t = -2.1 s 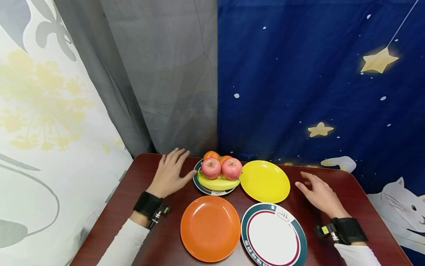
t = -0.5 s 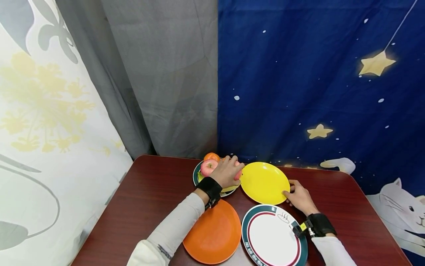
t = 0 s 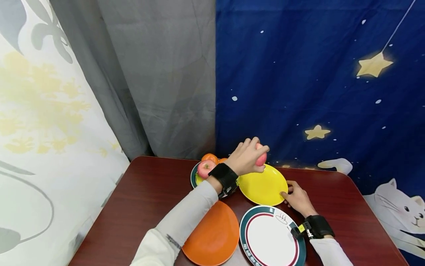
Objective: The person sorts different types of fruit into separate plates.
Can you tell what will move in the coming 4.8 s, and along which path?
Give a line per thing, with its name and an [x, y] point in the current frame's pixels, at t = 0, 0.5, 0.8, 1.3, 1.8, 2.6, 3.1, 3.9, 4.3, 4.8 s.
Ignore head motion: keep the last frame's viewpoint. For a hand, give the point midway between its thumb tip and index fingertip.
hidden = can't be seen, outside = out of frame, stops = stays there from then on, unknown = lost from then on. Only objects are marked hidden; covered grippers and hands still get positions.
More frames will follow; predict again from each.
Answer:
pink-red apple: [259, 156] [263, 170] [259, 173] stops
pink-red apple: [207, 169] [207, 169] [207, 169] [207, 169] [208, 169] [209, 170] [209, 170] [270, 155] [283, 184] [275, 189]
left hand: [269, 159] [274, 172] [270, 176] [275, 175] [256, 147] [224, 173] [221, 172] [282, 160] [293, 188] [285, 193]

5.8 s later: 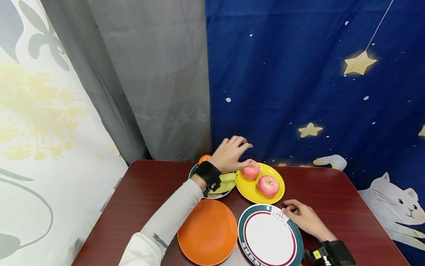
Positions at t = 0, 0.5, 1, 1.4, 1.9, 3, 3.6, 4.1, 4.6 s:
orange: [223, 167] [224, 167] [224, 166] [225, 161] [254, 180] [261, 241] [258, 239] stops
left hand: [255, 155] [236, 166] [234, 166] [236, 159] [267, 184] [284, 247] [242, 153] [217, 162] [216, 164]
right hand: [286, 208] [283, 218] stops

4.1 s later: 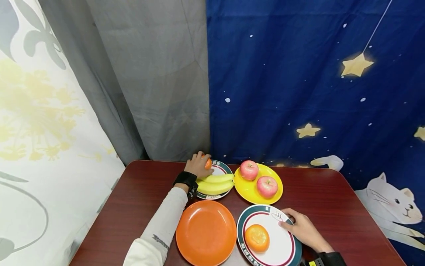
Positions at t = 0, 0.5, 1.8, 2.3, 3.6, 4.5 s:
orange: [206, 163] [206, 164] [284, 233] [282, 238] hidden hidden
left hand: [216, 163] [215, 165] [298, 243] [293, 247] [193, 201] [198, 211]
right hand: [282, 218] [282, 218] [285, 218] [284, 217] [210, 182] [209, 188]

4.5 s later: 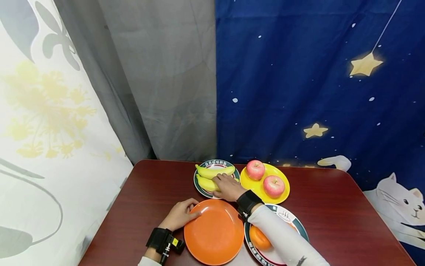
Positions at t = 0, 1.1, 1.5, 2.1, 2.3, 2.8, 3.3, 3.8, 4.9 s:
yellow banana: [216, 186] [212, 233] [213, 240] stops
right hand: [215, 187] [210, 238] [207, 245] [205, 232] [205, 200] [206, 173] [210, 176] [209, 172] unknown

